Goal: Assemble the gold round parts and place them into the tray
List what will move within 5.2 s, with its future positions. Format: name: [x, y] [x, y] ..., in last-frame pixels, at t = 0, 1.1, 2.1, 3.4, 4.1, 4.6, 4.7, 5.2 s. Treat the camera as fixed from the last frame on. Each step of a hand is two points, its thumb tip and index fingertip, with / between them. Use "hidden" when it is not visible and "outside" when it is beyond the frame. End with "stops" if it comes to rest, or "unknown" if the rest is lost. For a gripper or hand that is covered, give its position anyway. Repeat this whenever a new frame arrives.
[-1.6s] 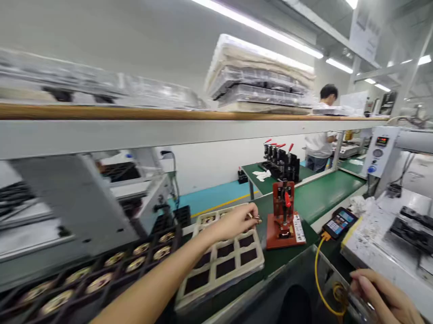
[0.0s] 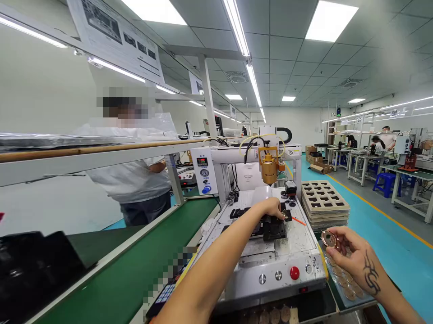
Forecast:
gold round watch case: [329, 238] [280, 215] [266, 213] stops
gold round watch case: hidden [222, 275] outside outside outside outside outside outside
left hand: [285, 213]/[283, 210] [217, 287]/[227, 266] outside/[207, 308] outside outside outside outside outside
right hand: [329, 247]/[326, 235] [281, 217]/[283, 214] [302, 228]/[300, 225] outside outside outside outside outside

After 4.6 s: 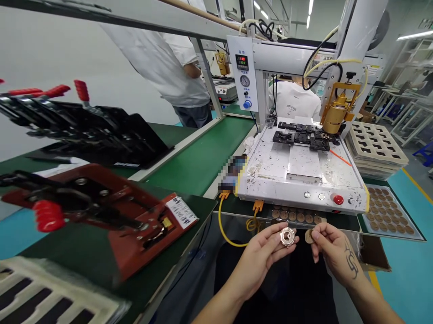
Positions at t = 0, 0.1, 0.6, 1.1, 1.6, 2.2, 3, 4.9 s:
gold round watch case: [287, 237] [287, 237] [287, 243] [288, 245] [288, 246] [282, 234] [226, 266] [149, 229]
bronze round disc: [309, 236] [311, 238] [301, 242] [290, 247] [291, 247] [285, 232] [246, 244] hidden
left hand: [284, 232]/[289, 226] [284, 235]/[289, 226] [284, 242]/[290, 229] [287, 246]/[294, 231] [290, 249]/[296, 233] [280, 243]/[276, 218] [226, 251]/[227, 243] [156, 241]/[147, 244]
right hand: [312, 230]/[312, 237] [313, 233]/[314, 240] [305, 237]/[308, 247] [294, 240]/[298, 250] [294, 241]/[299, 251] [288, 238]/[287, 237] [255, 248]/[235, 241] [172, 225]/[170, 220]

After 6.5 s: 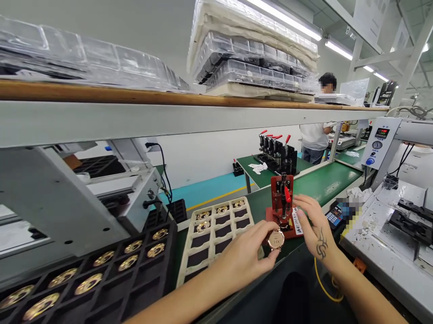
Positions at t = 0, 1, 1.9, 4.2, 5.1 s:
gold round watch case: [276, 239] [285, 263] [285, 268] hidden hidden
gold round watch case: [202, 226] [202, 226] [202, 226] [275, 227] outside
left hand: [272, 250]/[280, 235] [289, 275]/[286, 262] [292, 271]/[282, 271] [272, 225]/[271, 228] outside
right hand: [298, 212]/[289, 206] [292, 259]/[285, 268] [287, 264]/[282, 269] [349, 290]/[340, 304] outside

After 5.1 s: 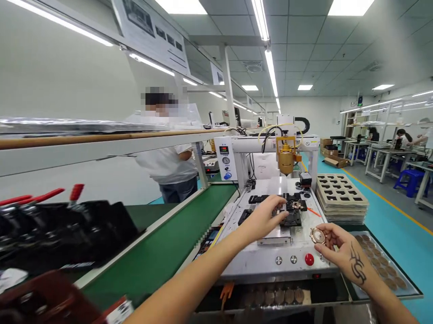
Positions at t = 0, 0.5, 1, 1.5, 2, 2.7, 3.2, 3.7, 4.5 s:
gold round watch case: [298, 204] [291, 207] [283, 209] [274, 212] [264, 237] outside outside outside outside
gold round watch case: [318, 236] [358, 234] [314, 205] [296, 203] [296, 205] [285, 199] stops
left hand: [287, 215]/[288, 206] [298, 204]/[295, 201] unknown
right hand: [314, 245]/[314, 232] [352, 244]/[350, 229] [310, 209]/[312, 204] [293, 206]/[294, 204] [300, 203]/[299, 204] [277, 317]/[267, 314] [268, 318]/[261, 309] outside [273, 314]/[280, 322]

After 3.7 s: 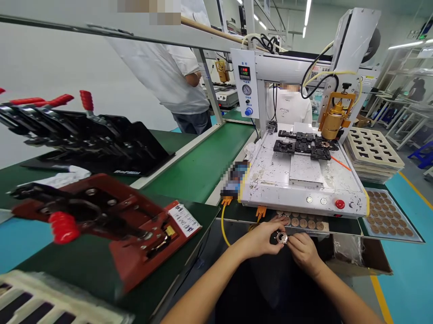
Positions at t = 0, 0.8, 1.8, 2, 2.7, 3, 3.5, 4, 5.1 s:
gold round watch case: [282, 238] [286, 243] [292, 251] [292, 253] [291, 251] [285, 252] [281, 250] [274, 254] [204, 223]
bronze round disc: hidden [306, 238] [292, 252] [291, 254] [291, 251] [285, 250] [280, 251] [272, 255] [199, 226]
left hand: [280, 247]/[287, 238] [294, 250]/[288, 234] [287, 251]/[292, 236] [288, 253]/[293, 237] [291, 259]/[293, 241] [284, 258]/[284, 233] [281, 256]/[278, 254] [272, 258]/[272, 258] [52, 253]/[48, 264]
right hand: [289, 247]/[281, 245] [308, 234]/[308, 238] [299, 246]/[303, 256] [296, 249]/[300, 259] [296, 252]/[300, 258] [292, 253]/[287, 251] [282, 250]/[280, 251] [277, 266]/[263, 251] [201, 233]/[193, 224]

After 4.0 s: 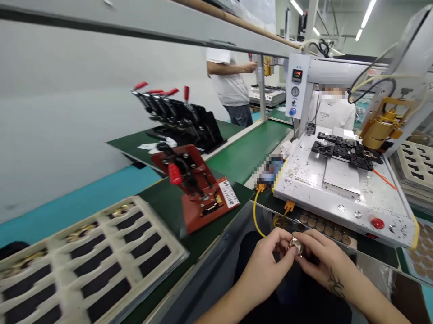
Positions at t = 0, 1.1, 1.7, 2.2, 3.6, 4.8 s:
gold round watch case: [296, 246] [241, 199] [220, 197] [202, 205] hidden [206, 213]
gold round watch case: [210, 207] [210, 207] [197, 209] [7, 270] outside hidden
bronze round disc: hidden [188, 213] [117, 236] outside [85, 292] hidden
bronze round disc: [296, 246] [239, 200] hidden hidden hidden hidden
left hand: [295, 248]/[295, 248] [156, 189]/[153, 195] [200, 218]/[199, 214] [32, 277]/[40, 258] [105, 296]/[122, 266] outside
right hand: [298, 258]/[288, 239] [239, 206]/[234, 197] [215, 206]/[212, 202] [201, 214]/[204, 207] [135, 256]/[134, 251] unknown

